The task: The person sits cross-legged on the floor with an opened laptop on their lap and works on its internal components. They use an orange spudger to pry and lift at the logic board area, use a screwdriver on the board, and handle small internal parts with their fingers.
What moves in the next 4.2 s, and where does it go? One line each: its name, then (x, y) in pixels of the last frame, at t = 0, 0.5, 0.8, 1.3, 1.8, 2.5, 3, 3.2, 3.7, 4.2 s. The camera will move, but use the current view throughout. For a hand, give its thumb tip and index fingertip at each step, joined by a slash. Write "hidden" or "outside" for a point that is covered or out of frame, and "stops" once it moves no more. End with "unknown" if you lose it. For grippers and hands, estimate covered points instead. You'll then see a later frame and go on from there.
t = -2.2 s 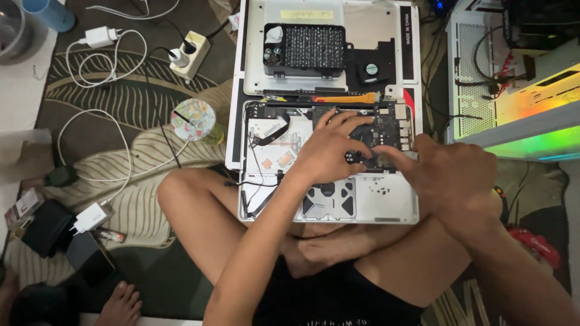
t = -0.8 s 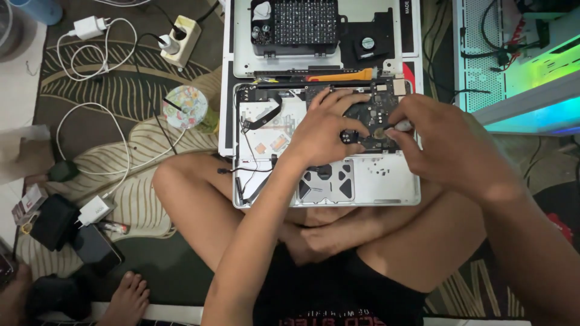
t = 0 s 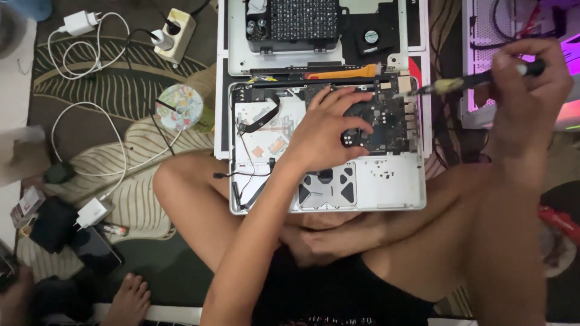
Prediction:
screwdriver with black handle and yellowish collar: (471, 81) (459, 116) (432, 141) (446, 219) (442, 175) (477, 88) (486, 79) (477, 82) (458, 95) (374, 188)
black laptop logic board: (363, 118) (363, 118) (363, 118) (363, 118) (363, 118) (363, 118) (363, 118) (363, 118) (362, 133) (349, 114)
left hand: (362, 156)/(367, 139) (360, 146)/(363, 134) (361, 142)/(361, 133) (358, 142)/(359, 133) (369, 148)/(369, 135) (380, 161)/(376, 88) (386, 165)/(388, 84) (385, 168)/(387, 86) (370, 117)/(370, 92) (350, 86)/(352, 58)
right hand: (505, 60)/(514, 54) (489, 86)/(496, 79) (453, 116)/(454, 120) (503, 224)/(499, 238) (431, 165)/(457, 137) (527, 72)/(524, 72) (552, 63)/(541, 72) (532, 75)/(530, 81) (510, 107)/(497, 115) (388, 208)/(393, 201)

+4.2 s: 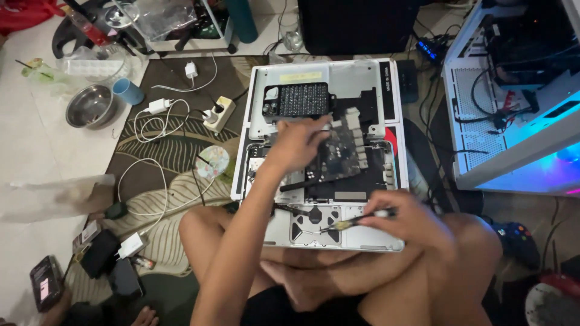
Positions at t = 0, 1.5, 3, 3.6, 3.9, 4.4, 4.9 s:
screwdriver with black handle and yellowish collar: (357, 220) (308, 228) stops
black laptop logic board: (330, 156) (339, 173) (341, 171) (336, 173) stops
left hand: (322, 133)/(326, 116) (334, 162)/(333, 144) (332, 178)/(330, 155) (319, 146)/(321, 138) (316, 143)/(316, 143) (317, 138)/(317, 133) (310, 122)/(317, 111)
right hand: (356, 226)/(360, 220) (323, 214)/(327, 209) (341, 135)/(345, 137) (349, 136)/(350, 137) (357, 136)/(360, 135) (359, 138)/(362, 132) (356, 136)/(353, 120)

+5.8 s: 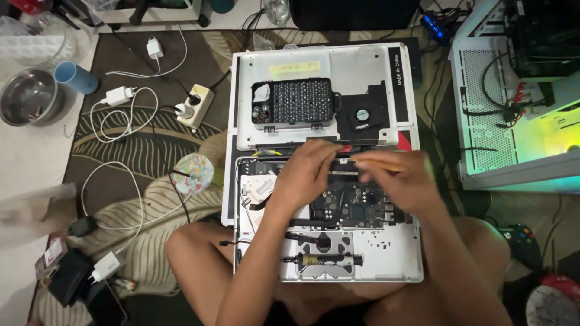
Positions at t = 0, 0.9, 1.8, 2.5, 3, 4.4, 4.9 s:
orange brush-like spudger tool: (384, 165) (378, 176) (402, 173) (403, 166) (402, 166) (406, 156) (405, 153)
left hand: (328, 156)/(341, 147) (337, 156)/(335, 159) (340, 162)/(339, 162) (348, 174)/(338, 174) (352, 174)/(331, 176) (345, 168)/(341, 160) (352, 170)/(338, 157)
right hand: (355, 171)/(351, 164) (366, 179)/(360, 171) (380, 197)/(391, 162) (383, 184)/(387, 157) (379, 177)/(385, 157) (385, 161)/(395, 153) (383, 154)/(392, 151)

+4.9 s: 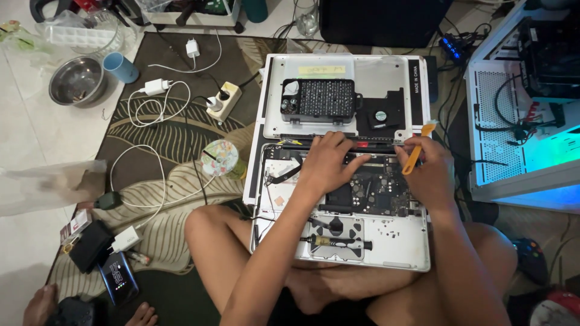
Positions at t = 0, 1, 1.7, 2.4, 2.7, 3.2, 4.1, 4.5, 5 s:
orange brush-like spudger tool: (417, 149) (362, 167) (369, 155) (369, 159) (373, 161) (393, 163) (412, 164) (414, 161) (424, 154)
left hand: (368, 159)/(354, 149) (330, 137)/(346, 124) (341, 134)/(350, 132) (345, 133)/(352, 137) (352, 140)/(353, 140) (351, 140)/(351, 142) (363, 157)/(355, 152) stops
right hand: (396, 149)/(405, 147) (348, 167)/(337, 158) (351, 161)/(343, 163) (358, 165)/(363, 181) (364, 165)/(361, 175) (381, 166)/(379, 180) (402, 164)/(394, 173) (408, 161)/(397, 169) (412, 154)/(404, 161)

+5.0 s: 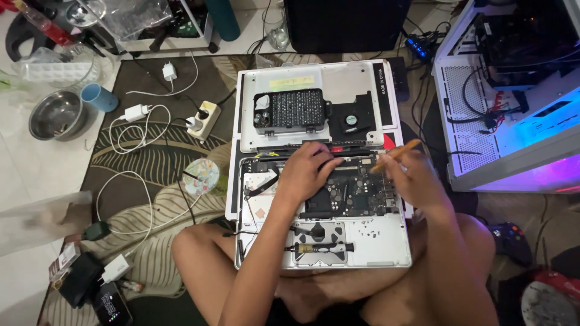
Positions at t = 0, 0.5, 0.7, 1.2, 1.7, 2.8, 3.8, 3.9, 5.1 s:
orange brush-like spudger tool: (395, 156) (401, 159) (393, 170) (387, 178) (385, 184) (355, 197) (356, 191) (355, 190) (374, 180)
right hand: (383, 158)/(377, 165) (388, 166)/(386, 179) (386, 173)/(384, 187) (379, 188)/(383, 203) (375, 194)/(386, 210) (343, 204)/(342, 211) (344, 200)/(350, 211) (346, 199)/(352, 209) (372, 178)/(368, 182)

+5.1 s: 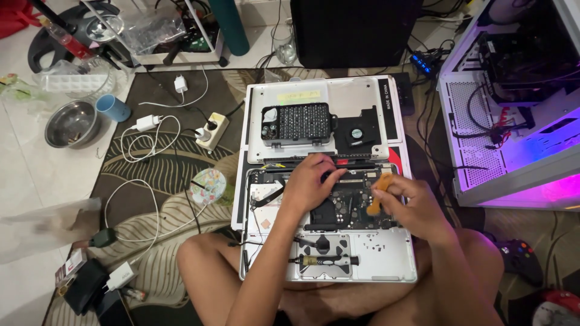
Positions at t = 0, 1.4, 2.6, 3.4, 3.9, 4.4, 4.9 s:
orange brush-like spudger tool: (380, 193) (390, 180) (372, 194) (363, 190) (363, 191) (358, 190) (346, 183)
left hand: (343, 174)/(334, 175) (343, 173)/(334, 174) (341, 172)/(334, 174) (342, 173)/(334, 174) (338, 170)/(334, 171) (334, 165)/(333, 170) (319, 153)/(330, 157)
right hand: (377, 191)/(374, 195) (400, 174)/(387, 179) (379, 184)/(367, 193) (373, 187)/(361, 193) (373, 185)/(362, 190) (369, 186)/(354, 188) (354, 195)/(340, 183)

